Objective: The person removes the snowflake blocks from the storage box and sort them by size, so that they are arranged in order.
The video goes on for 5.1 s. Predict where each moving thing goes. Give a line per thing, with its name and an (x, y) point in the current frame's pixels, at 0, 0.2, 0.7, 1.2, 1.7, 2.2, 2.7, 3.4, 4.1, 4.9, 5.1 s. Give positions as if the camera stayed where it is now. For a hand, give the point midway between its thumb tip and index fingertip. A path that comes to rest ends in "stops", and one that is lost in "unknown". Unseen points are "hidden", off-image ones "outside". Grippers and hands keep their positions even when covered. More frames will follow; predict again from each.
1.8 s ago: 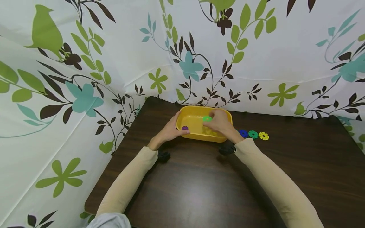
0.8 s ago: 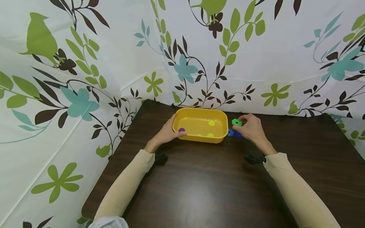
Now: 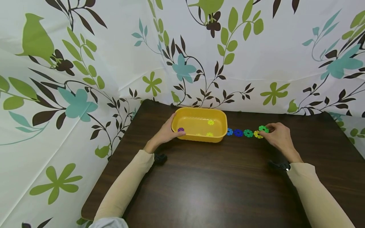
light green snowflake block: (263, 129) (267, 132) (268, 134) stops
small neon yellow snowflake block: (211, 122) (211, 122) (211, 122) (211, 122) (211, 122) (211, 122) hidden hidden (214, 120) (250, 123) (260, 126)
right hand: (264, 131) (268, 133) (271, 135) (262, 124) (223, 116) (212, 121) (210, 125) (208, 125) (215, 123) (251, 125) (262, 128)

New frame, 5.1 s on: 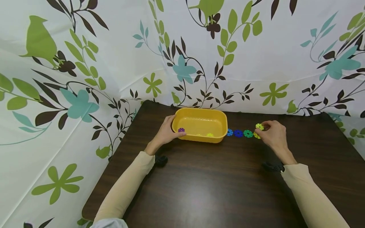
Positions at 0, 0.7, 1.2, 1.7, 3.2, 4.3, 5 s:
small neon yellow snowflake block: (259, 127) (278, 135) (278, 135) hidden (278, 135) stops
purple snowflake block: (181, 130) (181, 130) (181, 130) (181, 130) (181, 130) (184, 129) (205, 122)
right hand: (261, 128) (281, 136) (282, 136) (264, 127) (180, 133) (183, 132) (203, 125)

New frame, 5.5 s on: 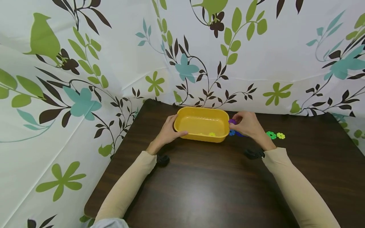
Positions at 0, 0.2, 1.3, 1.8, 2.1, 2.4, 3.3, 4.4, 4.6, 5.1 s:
purple snowflake block: (233, 121) (244, 123) (289, 135) stops
small neon yellow snowflake block: (212, 135) (212, 135) (212, 135) (212, 135) (212, 135) (212, 135) (212, 135) (210, 131) (209, 131) (215, 126)
right hand: (232, 123) (245, 126) (292, 136) (294, 137) (288, 129) (266, 123) (211, 133) (210, 133) (209, 133) (213, 127)

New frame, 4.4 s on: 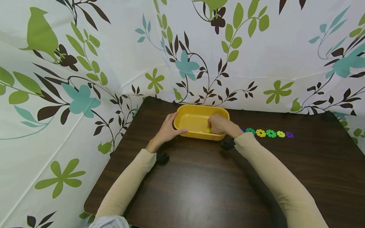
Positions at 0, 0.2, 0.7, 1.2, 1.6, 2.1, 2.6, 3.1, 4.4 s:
small neon yellow snowflake block: (210, 129) (209, 129) (215, 124) (231, 120) (251, 122) (278, 127) (297, 133) (299, 135) (299, 136)
right hand: (209, 131) (209, 131) (213, 125) (230, 122) (252, 124) (279, 128) (300, 134) (304, 136) (253, 118)

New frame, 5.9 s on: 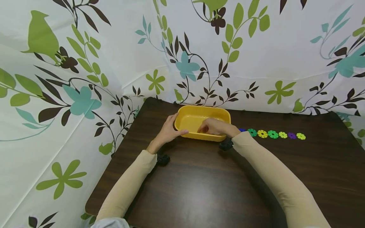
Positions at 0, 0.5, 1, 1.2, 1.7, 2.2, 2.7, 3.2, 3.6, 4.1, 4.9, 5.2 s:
small neon yellow snowflake block: hidden hidden hidden hidden (205, 133) (207, 127) (223, 124) (251, 125) (279, 130) (307, 135) (311, 137) (310, 137)
right hand: (201, 134) (201, 135) (202, 136) (203, 135) (205, 134) (206, 129) (223, 125) (251, 127) (281, 132) (311, 136) (317, 137) (317, 137)

